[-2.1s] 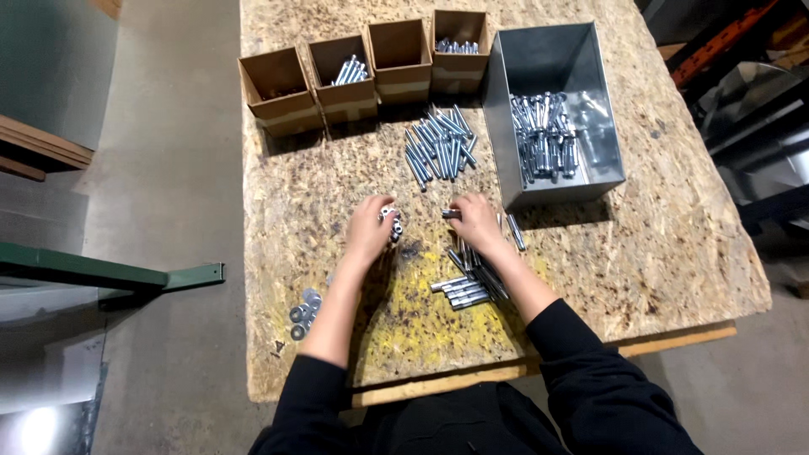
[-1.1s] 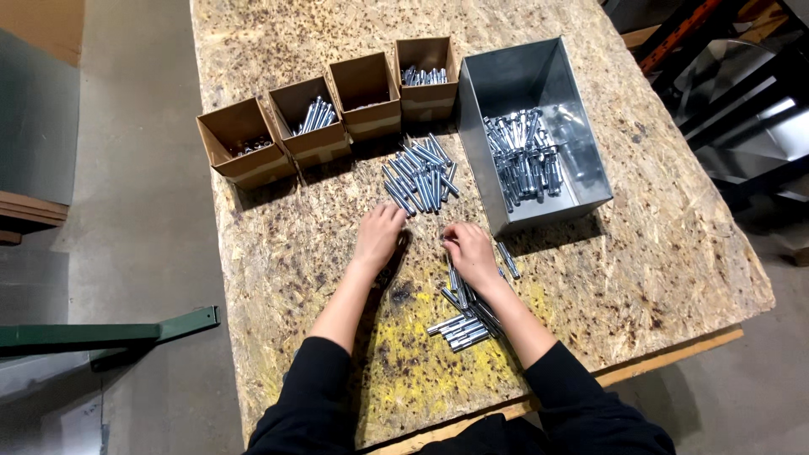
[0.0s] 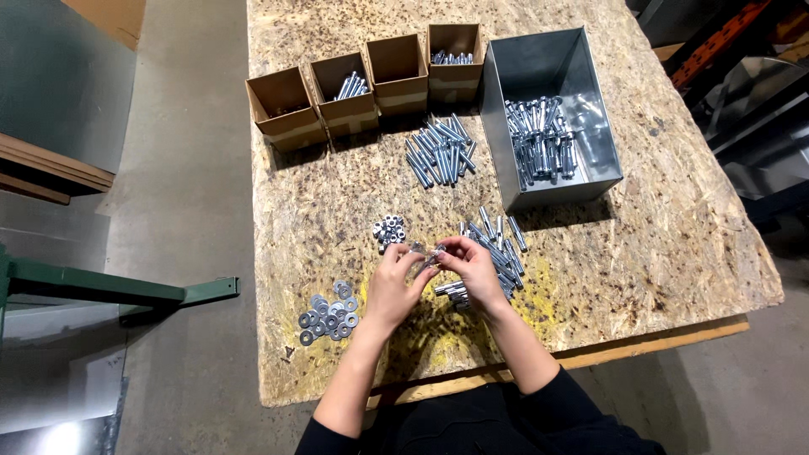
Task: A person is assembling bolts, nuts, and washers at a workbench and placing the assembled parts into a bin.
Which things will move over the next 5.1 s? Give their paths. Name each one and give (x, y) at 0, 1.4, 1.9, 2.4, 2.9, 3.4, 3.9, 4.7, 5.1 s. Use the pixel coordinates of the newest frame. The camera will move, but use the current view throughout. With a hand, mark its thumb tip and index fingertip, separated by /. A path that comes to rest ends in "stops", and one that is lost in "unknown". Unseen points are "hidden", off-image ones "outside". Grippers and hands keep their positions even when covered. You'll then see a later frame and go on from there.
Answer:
silver metal sleeve: (432, 258) (395, 249) (446, 239) (444, 246) (434, 254) (413, 261) (429, 248) (430, 252) (425, 259)
silver threaded bolt: (421, 264) (421, 251) (450, 239) (446, 246) (435, 254) (416, 261) (431, 250) (430, 252) (423, 259)
flat steel washer: hidden hidden hidden hidden (349, 287) (389, 258) (414, 244) (413, 249) (407, 259)
left hand: (434, 271)/(423, 262) (415, 250)/(407, 246) (384, 247)/(374, 233) (348, 293)/(340, 285) (352, 294)/(343, 294) (383, 252)/(387, 243) (393, 249)/(387, 222) (395, 257)/(382, 258) (396, 261)/(396, 256)
right hand: (437, 254)/(438, 241) (436, 253)/(431, 246) (466, 241)/(460, 236) (465, 249)/(457, 243) (457, 253)/(449, 250) (437, 262)/(431, 257) (452, 252)/(447, 249) (451, 253)/(446, 249) (444, 259)/(440, 251)

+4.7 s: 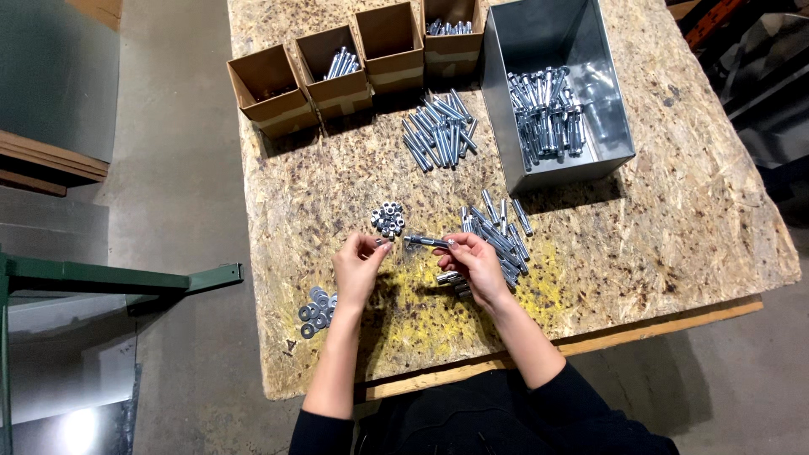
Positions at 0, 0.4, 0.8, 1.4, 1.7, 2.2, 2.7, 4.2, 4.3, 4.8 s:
steel hex nut: (383, 241) (396, 251) (392, 247) (394, 242) (396, 243) (404, 242) (405, 243) hidden hidden hidden
left hand: (393, 248)/(380, 249) (395, 253)/(394, 248) (395, 244)/(398, 256) (392, 245)/(394, 241) (393, 243)/(395, 235) (404, 245)/(407, 230) (403, 242)/(407, 252) (388, 263)/(394, 261) (383, 266)/(390, 263) (369, 260)/(373, 255)
right hand: (452, 243)/(447, 238) (445, 249)/(440, 240) (445, 249)/(442, 240) (449, 241)/(443, 239) (447, 243)/(442, 239) (451, 244)/(446, 239) (453, 245)/(449, 240) (544, 134)/(566, 134) (548, 123)/(560, 119) (427, 187)/(427, 179)

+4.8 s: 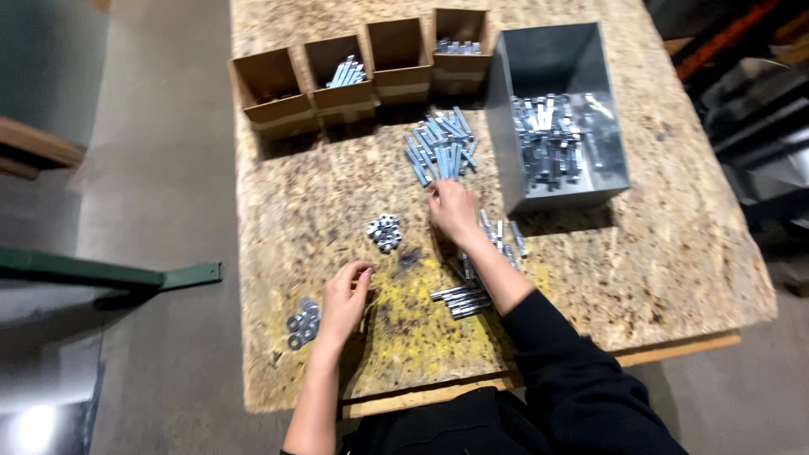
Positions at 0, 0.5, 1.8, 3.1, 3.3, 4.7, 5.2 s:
silver threaded bolt: hidden hidden (470, 276) (428, 306) (420, 308) (433, 285) (439, 278)
silver metal sleeve: hidden hidden (427, 281) (409, 308) (416, 309) (432, 285) (441, 279)
left hand: (368, 271)/(372, 265) (354, 275)/(358, 270) (416, 293)/(415, 284) (398, 315)/(402, 304) (402, 316)/(401, 301) (417, 294)/(419, 272) (387, 257)/(389, 245)
right hand: (429, 199)/(429, 192) (431, 185)/(442, 183) (489, 294)/(483, 283) (443, 308)/(436, 296) (437, 311)/(427, 301) (449, 295)/(444, 286) (461, 291)/(454, 283)

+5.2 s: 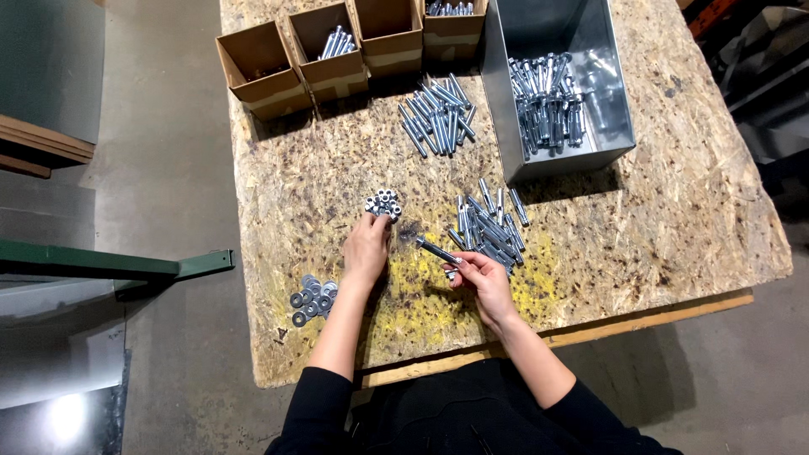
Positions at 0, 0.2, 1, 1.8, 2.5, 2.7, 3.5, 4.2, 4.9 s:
silver threaded bolt: (437, 250) (436, 251) (426, 263) (432, 261) (430, 261) (431, 260) (437, 259) hidden hidden
flat steel washer: (422, 243) (421, 243) (410, 259) (415, 256) (412, 256) (413, 255) hidden hidden hidden
steel hex nut: hidden (383, 222) (402, 258) (408, 257) (407, 255) (408, 254) hidden hidden hidden
left hand: (386, 233)/(387, 222) (386, 236)/(385, 228) (404, 260)/(406, 251) (411, 264)/(416, 247) (406, 261)/(410, 242) (408, 259)/(412, 249) (424, 253)/(423, 257) (419, 251)/(428, 241) (413, 255)/(419, 252)
right hand: (459, 262)/(453, 255) (459, 262)/(452, 256) (449, 270)/(445, 258) (454, 265)/(446, 260) (454, 265)/(446, 259) (454, 265)/(446, 258) (457, 276)/(446, 259) (577, 116)/(582, 131) (531, 126)/(526, 122)

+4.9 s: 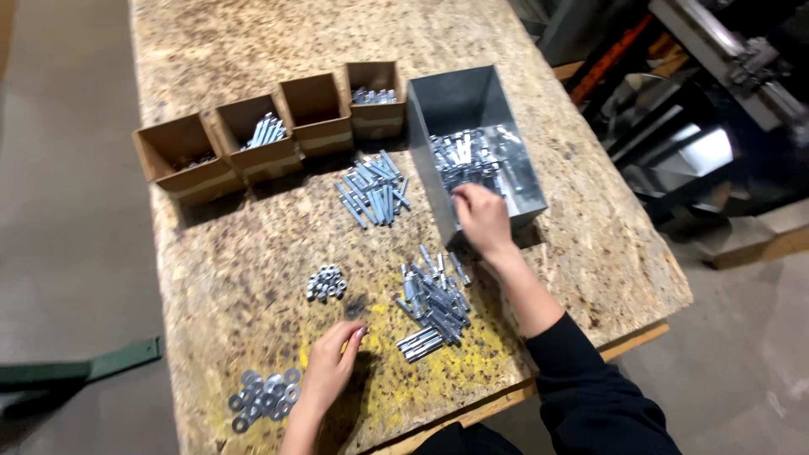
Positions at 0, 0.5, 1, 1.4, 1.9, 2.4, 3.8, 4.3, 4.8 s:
silver threaded bolt: hidden hidden (345, 272) (358, 317) (414, 309) (432, 302) (373, 343) (372, 346) (369, 338)
silver metal sleeve: hidden hidden hidden hidden (410, 338) (407, 337) (367, 347) (370, 347) (369, 339)
left hand: (361, 334)/(367, 328) (311, 356)/(319, 350) (338, 332)/(342, 324) (368, 328)/(370, 325) (394, 347)/(388, 329) (396, 350)/(388, 346) (359, 355)/(355, 343) (298, 382)/(284, 372) (285, 347)/(284, 346)
right hand: (457, 197)/(452, 193) (369, 225)/(365, 223) (361, 297)/(356, 284) (386, 337)/(382, 324) (437, 303)/(428, 301) (458, 297)/(450, 296) (388, 333)/(377, 332) stops

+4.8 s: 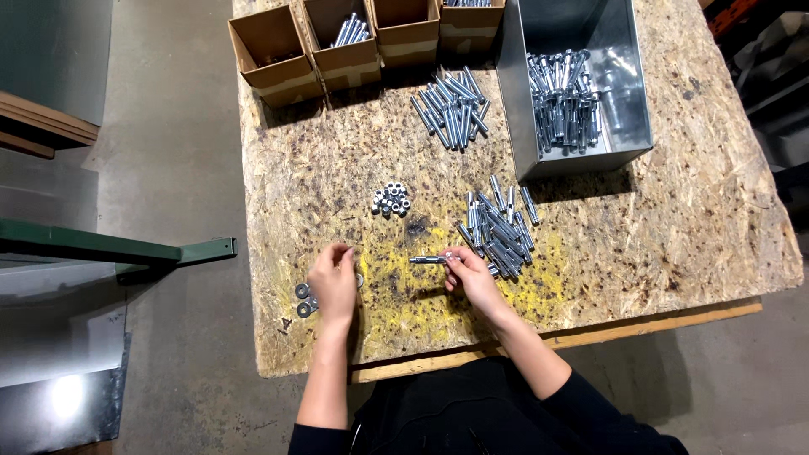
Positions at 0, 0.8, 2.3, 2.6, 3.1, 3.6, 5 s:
silver threaded bolt: (430, 259) (443, 242) (433, 241) (433, 241) (434, 243) (429, 248) (421, 259)
silver metal sleeve: (430, 259) (440, 241) (433, 241) (434, 241) (435, 243) (428, 248) (420, 259)
flat steel washer: (346, 253) (429, 236) (416, 242) (416, 242) (416, 243) (408, 249) (405, 263)
left hand: (351, 252)/(351, 251) (429, 253)/(430, 228) (411, 246)/(409, 235) (414, 247)/(412, 233) (405, 244)/(409, 244) (400, 241)/(404, 270) (406, 246)/(394, 273)
right hand: (451, 260)/(441, 255) (461, 247)/(452, 239) (455, 240)/(446, 236) (455, 241)/(446, 236) (452, 243)/(444, 239) (449, 243)/(439, 242) (441, 253)/(431, 252)

